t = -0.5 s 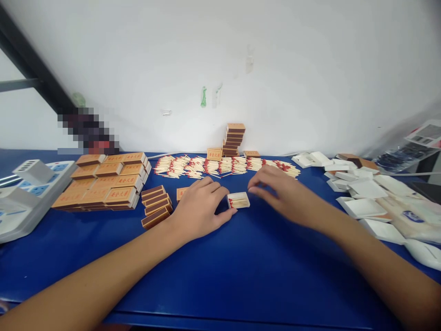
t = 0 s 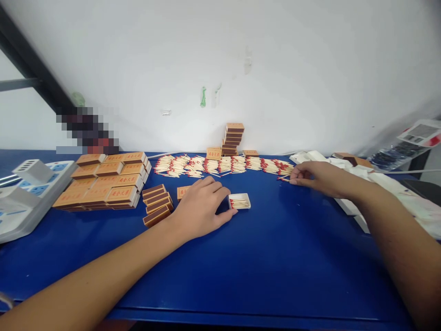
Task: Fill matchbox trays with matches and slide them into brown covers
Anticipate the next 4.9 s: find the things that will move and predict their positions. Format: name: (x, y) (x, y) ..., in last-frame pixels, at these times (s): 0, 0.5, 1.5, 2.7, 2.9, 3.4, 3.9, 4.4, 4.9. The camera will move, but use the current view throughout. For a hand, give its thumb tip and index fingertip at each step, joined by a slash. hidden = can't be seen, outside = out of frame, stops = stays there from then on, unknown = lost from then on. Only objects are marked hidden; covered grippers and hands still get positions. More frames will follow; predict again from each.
red-tipped wooden match: (285, 180) (267, 187) (258, 193) (241, 204) hidden hidden hidden hidden hidden
red-tipped wooden match: (285, 179) (267, 185) (256, 191) (257, 191) (257, 191) (275, 185) (272, 184) (242, 202) hidden
right hand: (291, 180)/(293, 183) (270, 185)/(277, 190) (263, 195)/(268, 198) (252, 194)/(252, 199) (261, 182)/(263, 181) (271, 184)/(281, 187) (268, 183)/(277, 187) (247, 200)/(247, 204) (244, 176)/(239, 173)

